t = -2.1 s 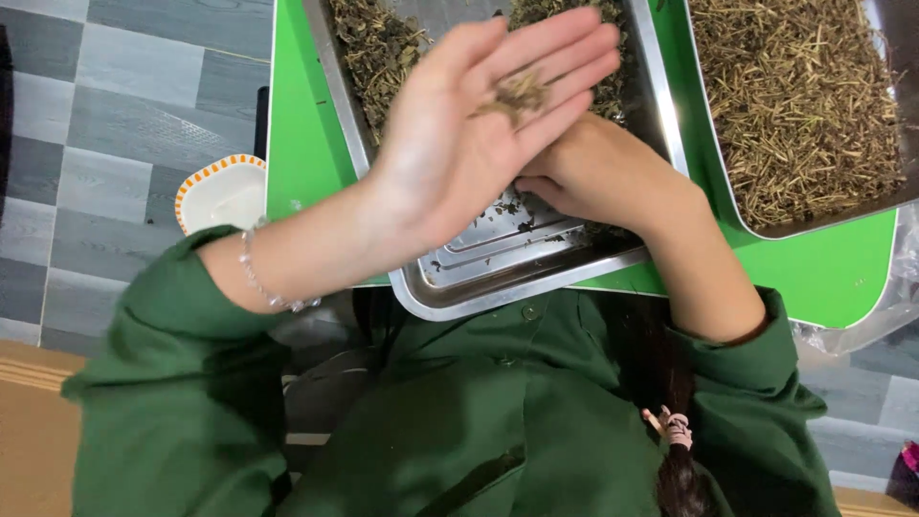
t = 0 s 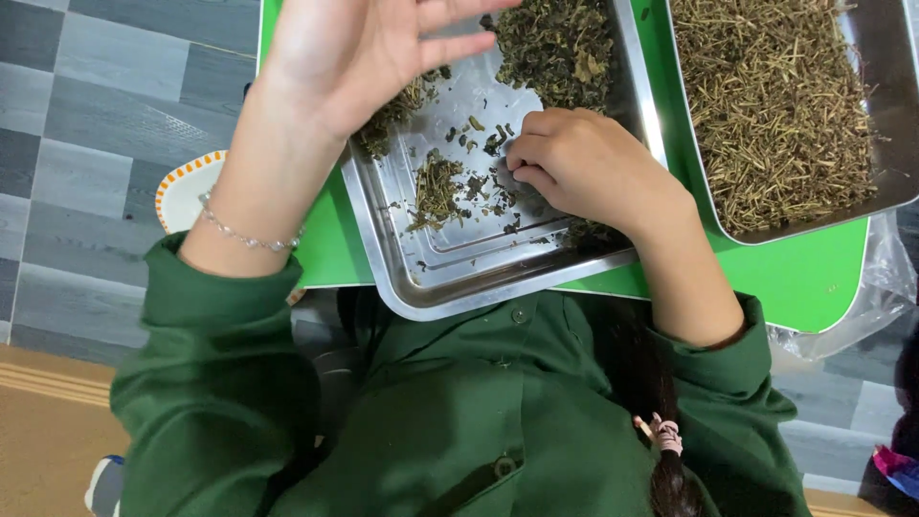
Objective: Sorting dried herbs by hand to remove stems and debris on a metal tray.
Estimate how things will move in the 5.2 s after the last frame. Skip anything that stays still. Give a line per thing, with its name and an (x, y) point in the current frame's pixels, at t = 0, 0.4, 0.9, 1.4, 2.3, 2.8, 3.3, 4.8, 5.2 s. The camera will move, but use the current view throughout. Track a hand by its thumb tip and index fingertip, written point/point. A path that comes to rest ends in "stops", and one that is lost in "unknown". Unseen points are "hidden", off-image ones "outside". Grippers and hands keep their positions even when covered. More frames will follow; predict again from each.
small dried herb sprig: hidden hidden (508, 168) (503, 174) (501, 188) hidden hidden hidden hidden
left hand: outside (355, 3)/(442, 7) (502, 186)/(504, 168) (494, 175)/(490, 181) (494, 177)/(491, 182) (381, 125)/(381, 133) (446, 178)/(443, 145) (442, 189)/(444, 187) (441, 186)/(443, 188)
right hand: (525, 169)/(521, 171) (528, 156)/(530, 160) (519, 162)/(515, 165) (512, 169)/(508, 173) (505, 188)/(506, 184) (670, 80)/(657, 72) (484, 208)/(471, 188) (475, 217)/(464, 213) (477, 213)/(481, 208)

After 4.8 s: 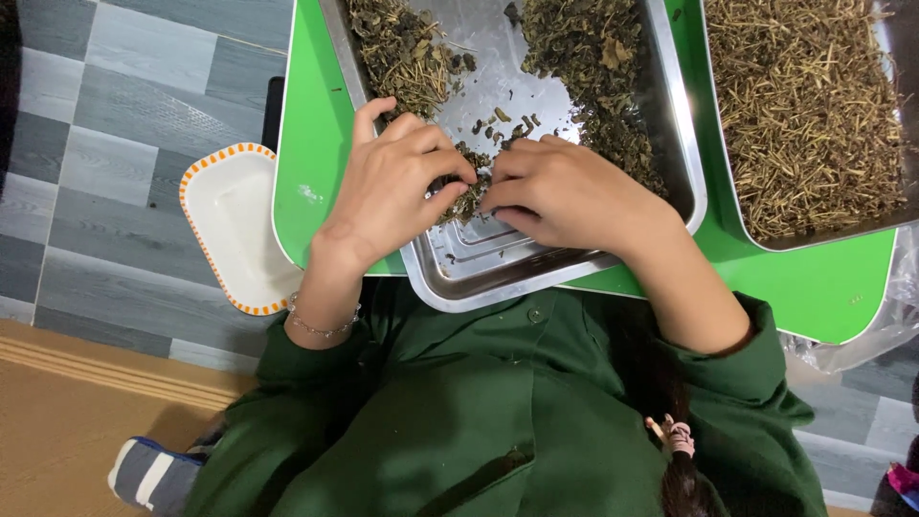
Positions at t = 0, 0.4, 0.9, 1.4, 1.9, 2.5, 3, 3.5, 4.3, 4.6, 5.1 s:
small bunch of dried herb stems: hidden hidden hidden hidden hidden hidden hidden hidden (434, 156) (397, 140) (405, 146)
left hand: (467, 185)/(469, 182) (466, 181)/(469, 183) (448, 164)/(459, 164) (443, 186)/(431, 175) (443, 188)/(437, 183) (437, 165)/(437, 163) (455, 159)/(466, 145) (450, 146)/(477, 118) (420, 121)/(461, 103) (368, 108)/(415, 83) (363, 105)/(430, 69)
right hand: (499, 214)/(488, 210) (502, 210)/(505, 205) (491, 196)/(483, 193) (497, 196)/(503, 194) (494, 192)/(500, 195) (509, 208)/(515, 211) (496, 196)/(507, 202) (518, 216)/(520, 219) (535, 117)/(524, 114) (509, 164)/(488, 144) (511, 165)/(497, 158)

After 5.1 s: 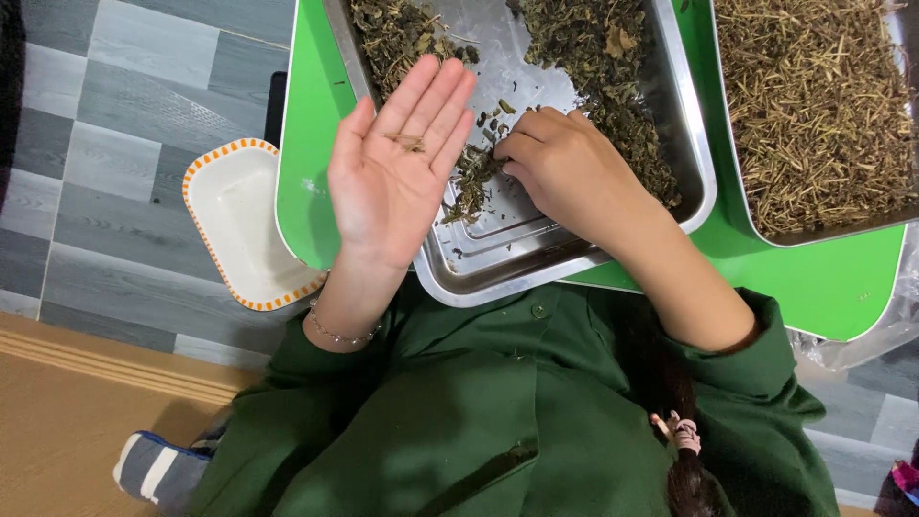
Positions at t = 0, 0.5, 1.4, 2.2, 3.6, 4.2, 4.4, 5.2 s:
small bunch of dried herb stems: (408, 142) (412, 143) (455, 169) (412, 140) (425, 144) (455, 161) stops
left hand: (365, 100)/(433, 64) (366, 99)/(439, 64) (436, 126)/(500, 108) (376, 99)/(440, 65) (392, 103)/(457, 77) (437, 120)/(501, 104) stops
right hand: (514, 161)/(500, 155) (528, 151)/(512, 149) (537, 113)/(508, 121) (556, 155)/(531, 156) (527, 152)/(540, 154) (568, 105)/(561, 108) (548, 145)/(531, 138) (543, 135)/(542, 136)

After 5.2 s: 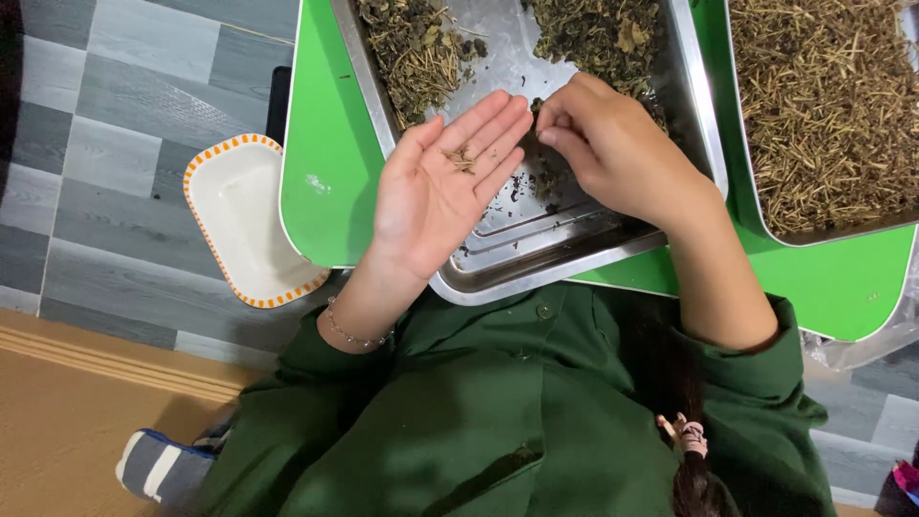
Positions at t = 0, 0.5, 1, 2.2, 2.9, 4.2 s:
small bunch of dried herb stems: (459, 159) (462, 162) (414, 148) (417, 147) stops
left hand: (440, 118)/(504, 99) (440, 119)/(505, 99) (384, 107)/(445, 72) (383, 106)/(446, 75) (383, 104)/(447, 73) (390, 106)/(456, 81)
right hand: (551, 133)/(549, 134) (624, 79)/(619, 69) (521, 197)/(517, 109) (502, 268)/(502, 169) (510, 206)/(508, 198) (610, 177)/(601, 175)

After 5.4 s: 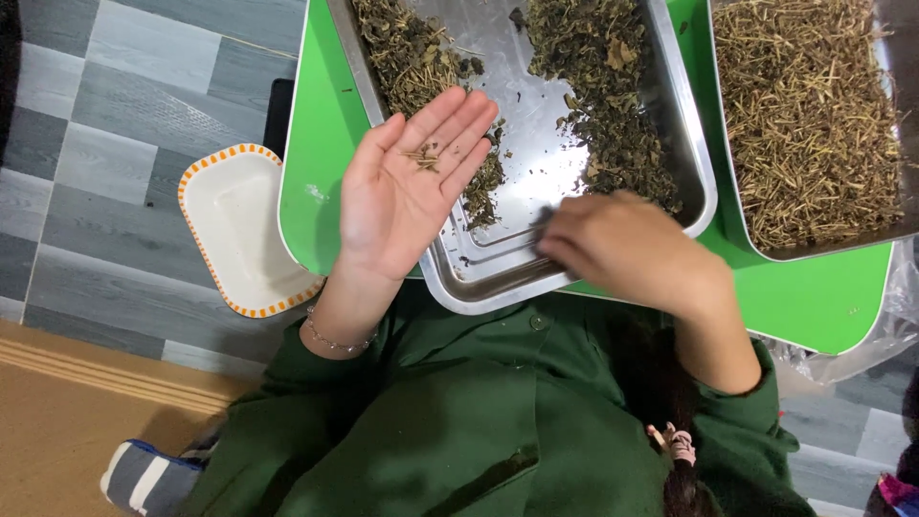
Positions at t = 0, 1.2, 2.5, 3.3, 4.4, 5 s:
small bunch of dried herb stems: (424, 157) (425, 157) (452, 175) (450, 172) (426, 163) (421, 160)
left hand: (398, 117)/(460, 93) (400, 117)/(459, 98) (427, 130)/(497, 117) (425, 128)/(493, 113) (380, 121)/(452, 86) (376, 117)/(445, 83)
right hand: (540, 251)/(549, 254) (515, 202)/(506, 185) (508, 226)/(507, 222) (506, 227)/(503, 230) (510, 159)/(525, 157) (499, 193)/(503, 192)

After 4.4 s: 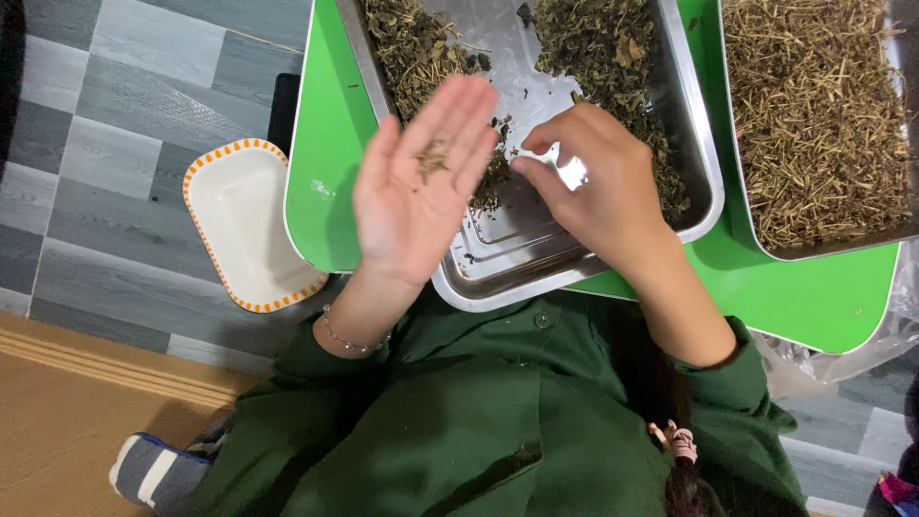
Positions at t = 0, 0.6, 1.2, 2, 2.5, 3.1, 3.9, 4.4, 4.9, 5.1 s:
small bunch of dried herb stems: (431, 159) (426, 156) (455, 175) (449, 171) (451, 171) (472, 188) (428, 169) (444, 175) (459, 182) (461, 183)
left hand: (385, 117)/(458, 81) (381, 112)/(451, 78) (431, 127)/(498, 107) (421, 124)/(486, 103) (422, 123)/(487, 102) (456, 138)/(514, 124) (400, 122)/(462, 96) (415, 125)/(483, 107) (438, 131)/(500, 120) (439, 133)/(501, 120)
right hand: (516, 156)/(532, 154) (504, 190)/(508, 189) (533, 139)/(530, 138) (507, 193)/(518, 191) (531, 199)/(538, 196) (503, 179)/(489, 165) (496, 192)/(515, 193) (538, 168)/(550, 151) (520, 154)/(518, 150) (518, 158)/(508, 158)

